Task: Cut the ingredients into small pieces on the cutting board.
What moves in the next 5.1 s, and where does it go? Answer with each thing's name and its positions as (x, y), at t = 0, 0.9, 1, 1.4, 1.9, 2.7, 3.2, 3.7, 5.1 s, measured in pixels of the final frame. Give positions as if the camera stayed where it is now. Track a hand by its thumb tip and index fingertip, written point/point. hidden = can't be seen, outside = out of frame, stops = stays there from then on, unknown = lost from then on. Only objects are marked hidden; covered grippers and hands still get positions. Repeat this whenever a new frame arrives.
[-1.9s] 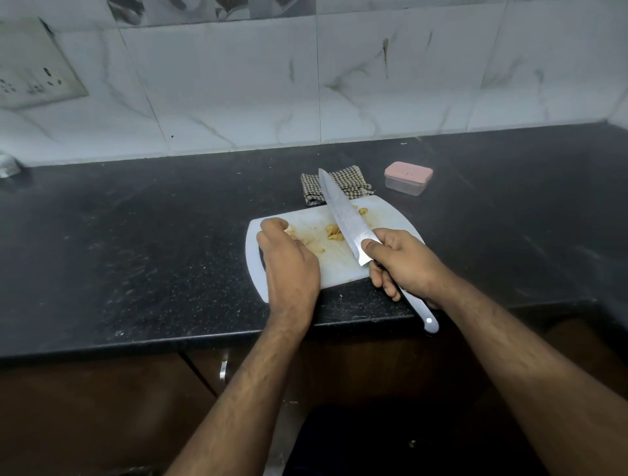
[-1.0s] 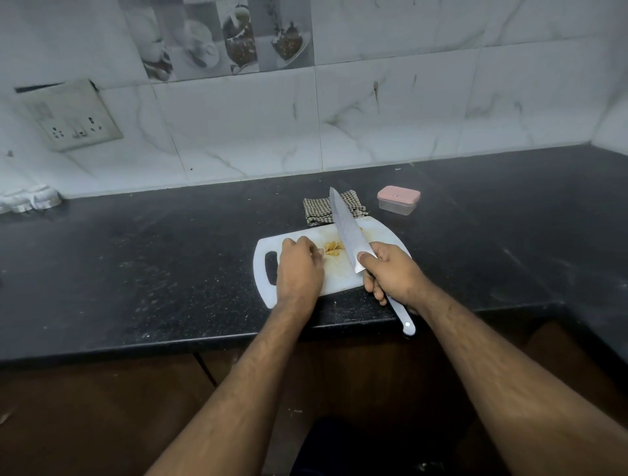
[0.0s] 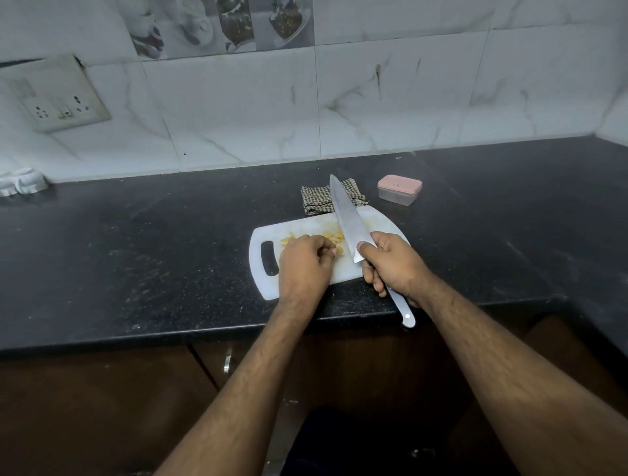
large kitchen knife with black handle: (360, 241) (376, 232) (376, 231) (371, 233) (359, 240) (340, 255) stops
left hand: (333, 246)/(334, 251) (332, 227)/(338, 228) (336, 240)/(337, 236) (331, 254)/(329, 255) (326, 258)/(327, 256) (319, 254)/(322, 254) (319, 255)/(324, 253) (318, 256)/(324, 256) (318, 256)/(320, 259)
right hand: (360, 243)/(356, 255) (374, 234)/(367, 244) (373, 234)/(367, 244) (371, 236)/(365, 247) (359, 242)/(352, 252) (352, 260)/(361, 269) (349, 259)/(353, 265) (349, 266)/(345, 261) (344, 265)/(347, 263)

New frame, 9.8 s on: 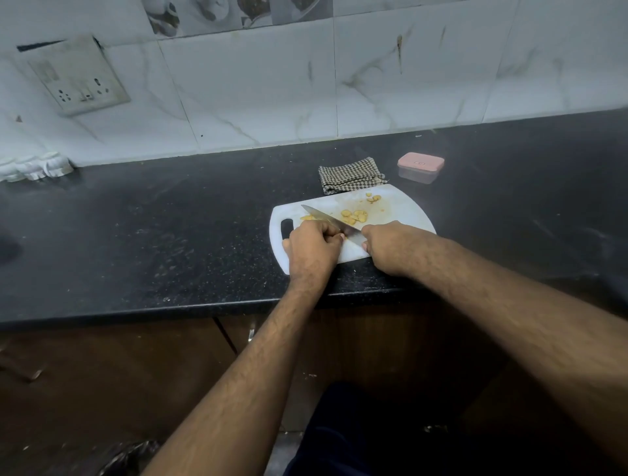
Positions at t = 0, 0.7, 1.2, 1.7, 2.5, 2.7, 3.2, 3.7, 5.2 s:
large kitchen knife with black handle: (353, 235) (354, 235) (355, 233) (354, 235) (359, 232) (360, 230) (357, 232) (359, 232) (369, 205)
left hand: (340, 232)/(342, 236) (343, 234)/(343, 238) (337, 234)/(342, 242) (339, 236)/(342, 241) (340, 232)/(339, 237) (338, 231)/(340, 237) (341, 230)/(341, 239) (340, 227)/(341, 236) (318, 216)/(318, 220)
right hand: (364, 244)/(367, 242) (364, 242)/(367, 240) (364, 243)/(370, 245) (364, 242)/(370, 244) (368, 240)/(371, 244) (369, 241)/(373, 243) (368, 241)/(372, 245) (368, 241)/(373, 246) (373, 202)/(370, 220)

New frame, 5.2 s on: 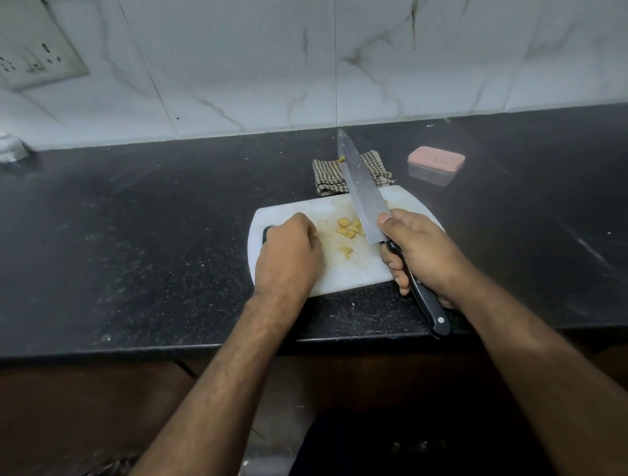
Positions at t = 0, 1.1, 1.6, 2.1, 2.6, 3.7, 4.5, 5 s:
large kitchen knife with black handle: (375, 218) (379, 220) (383, 219) (379, 219) (371, 220) (381, 227) (386, 248) (380, 248)
left hand: (308, 227)/(309, 231) (351, 229)/(346, 219) (346, 229)/(344, 230) (340, 223)/(340, 235) (340, 228)/(337, 236) (339, 250)/(348, 246) (347, 261)/(345, 265) (345, 257)/(346, 248)
right hand: (379, 214)/(376, 237) (382, 216)/(374, 236) (385, 216)/(376, 236) (382, 216)/(377, 238) (372, 219)/(371, 242) (382, 225)/(379, 246) (387, 247)/(383, 270) (381, 244)/(377, 267)

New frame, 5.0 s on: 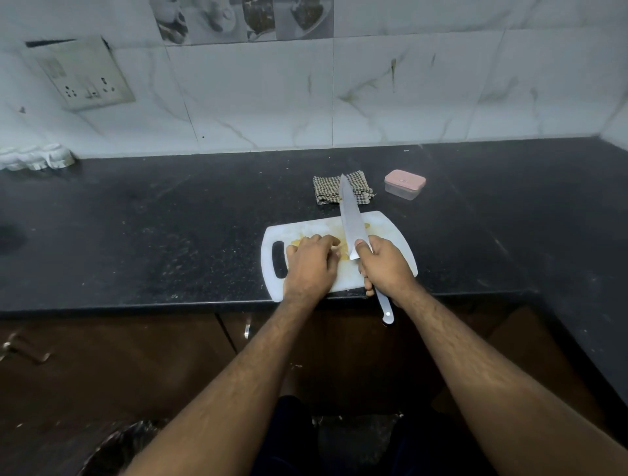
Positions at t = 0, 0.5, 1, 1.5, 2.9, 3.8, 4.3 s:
large kitchen knife with black handle: (358, 241) (357, 244) (354, 254) (353, 263) (343, 262) stops
left hand: (335, 247)/(336, 242) (327, 249)/(331, 249) (332, 254)/(333, 253) (328, 253)/(326, 253) (327, 253)/(326, 253) (326, 253)/(325, 258) (326, 253)/(324, 259)
right hand: (359, 238)/(357, 254) (358, 241)/(356, 254) (358, 252)/(364, 263) (358, 265)/(366, 267) (357, 274)/(358, 269) (354, 272)/(355, 269) (354, 282)/(353, 271)

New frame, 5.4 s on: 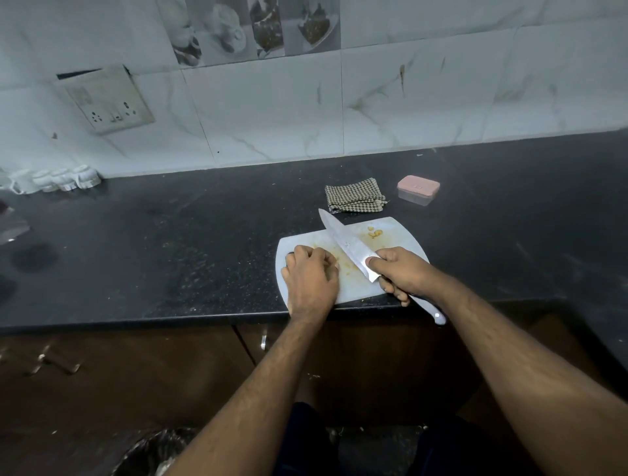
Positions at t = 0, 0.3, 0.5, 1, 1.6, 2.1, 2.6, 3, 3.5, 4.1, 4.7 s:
left hand: (334, 262)/(330, 260) (330, 251)/(320, 238) (345, 252)/(319, 229) (331, 238)/(318, 223) (337, 222)/(316, 220) (314, 216)/(336, 242) (359, 261)/(355, 257) (354, 259)/(353, 263) (347, 255)/(345, 256) (354, 265)/(353, 261) (343, 261)/(338, 257)
right hand: (366, 259)/(371, 274) (369, 249)/(371, 270) (371, 244)/(375, 272) (371, 244)/(371, 266) (373, 244)/(372, 265) (372, 244)/(372, 262) (374, 241)/(373, 265) (374, 241)/(372, 264) (373, 241)/(371, 262) (373, 241)/(371, 263) (366, 247)/(373, 270)

